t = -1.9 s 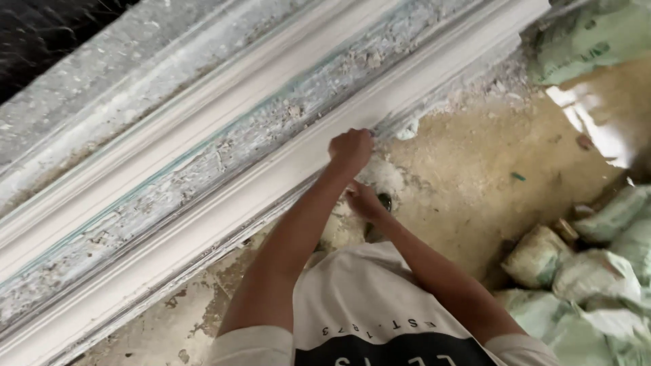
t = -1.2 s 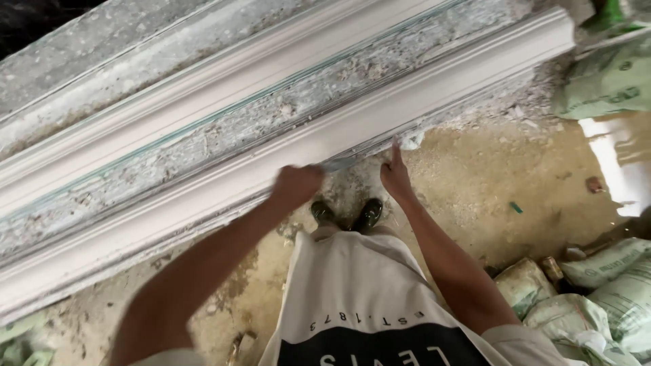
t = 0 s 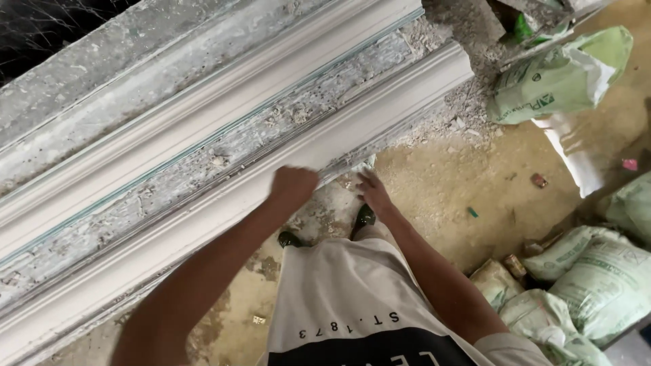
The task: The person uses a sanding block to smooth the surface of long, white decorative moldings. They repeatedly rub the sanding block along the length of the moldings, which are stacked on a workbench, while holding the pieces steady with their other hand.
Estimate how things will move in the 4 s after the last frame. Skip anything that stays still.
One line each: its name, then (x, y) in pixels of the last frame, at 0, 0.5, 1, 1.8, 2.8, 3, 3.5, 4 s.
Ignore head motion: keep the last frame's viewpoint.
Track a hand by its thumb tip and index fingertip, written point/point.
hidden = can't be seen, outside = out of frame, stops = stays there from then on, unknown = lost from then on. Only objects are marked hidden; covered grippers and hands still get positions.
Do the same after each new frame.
metal putty knife: (327, 175) (276, 199) (310, 180) (357, 159) (400, 136) (380, 143) (370, 147) (340, 176)
long white molding with gray edges: (173, 234) (173, 234) (173, 234) (173, 234) (173, 234) (173, 234) (207, 217) (208, 207)
left hand: (303, 181)/(303, 187) (268, 213)/(263, 205) (301, 197)/(294, 189) (362, 173)/(349, 158) (395, 165)/(386, 147) (370, 165)/(367, 152) (361, 168)/(355, 156) (321, 203)/(337, 183)
right hand: (358, 183)/(363, 168) (370, 163)/(383, 135) (375, 166)/(391, 144) (431, 139)/(439, 123) (452, 128)/(448, 122) (447, 127)/(443, 122) (448, 96)/(442, 92) (449, 77)/(443, 78)

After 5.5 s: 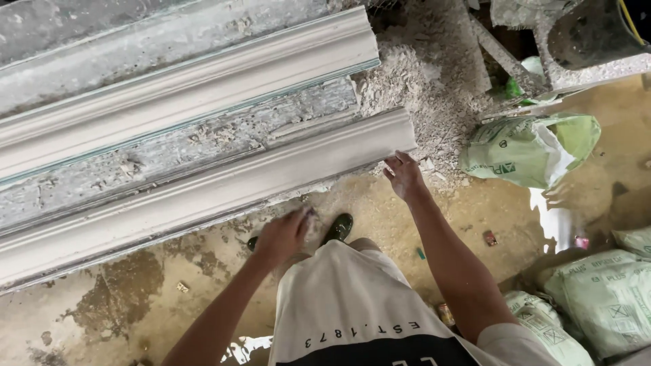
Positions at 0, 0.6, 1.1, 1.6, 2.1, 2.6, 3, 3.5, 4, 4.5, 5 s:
metal putty knife: (307, 219) (349, 96) (356, 89) (234, 142) (156, 206) outside outside outside outside outside outside
long white molding with gray edges: (102, 226) outside stops
left hand: (308, 222)/(307, 208) (342, 98)/(331, 92) (335, 106)/(343, 88) (217, 162)/(221, 150) (164, 230)/(151, 217) outside outside outside outside outside outside
right hand: (399, 151)/(393, 151) (416, 189)/(411, 187) (411, 182)/(408, 178) (353, 175)/(357, 159) (224, 185)/(230, 185) (18, 292)/(34, 288) outside outside outside outside outside

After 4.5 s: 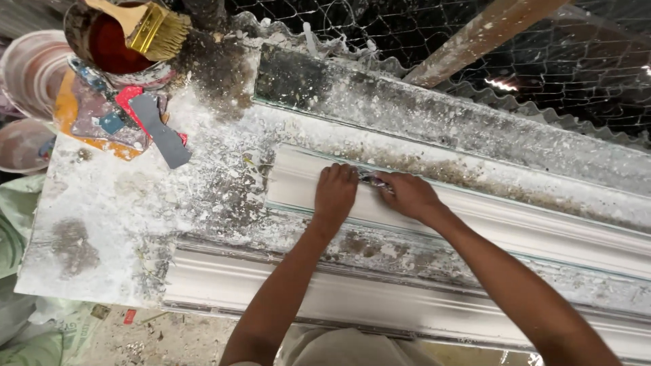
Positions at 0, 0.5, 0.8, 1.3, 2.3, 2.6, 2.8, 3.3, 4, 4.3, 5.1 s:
metal putty knife: (370, 180) (343, 176) (307, 164) (311, 149) (296, 144) (303, 147) (317, 151) (291, 156) (310, 151) (307, 150) (351, 156)
left hand: (349, 181)/(349, 169) (322, 177)/(317, 163) (292, 172)/(291, 161) (306, 179)/(293, 161) (303, 181)/(293, 163) (303, 181)/(292, 164) (305, 180)/(295, 164) (305, 182)/(296, 168) (300, 162)/(289, 156) (293, 156)/(290, 141) (344, 161)/(334, 153)
right hand: (382, 194)/(376, 178) (348, 185)/(342, 168) (321, 180)/(314, 165) (326, 164)/(325, 165) (311, 158)/(310, 161) (317, 160)/(317, 158) (331, 162)/(332, 151) (315, 171)/(305, 154) (429, 219)/(458, 207) (443, 224)/(468, 216) (440, 222)/(465, 214)

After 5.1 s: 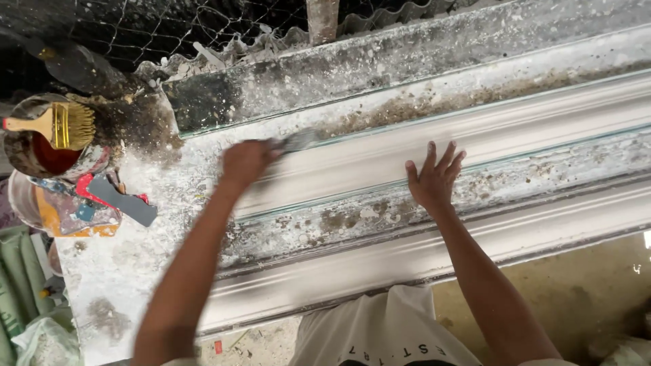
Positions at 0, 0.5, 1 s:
metal putty knife: (288, 144) (266, 150) (354, 136)
left hand: (280, 153)/(273, 149) (256, 156)/(251, 149) (339, 143)/(345, 135)

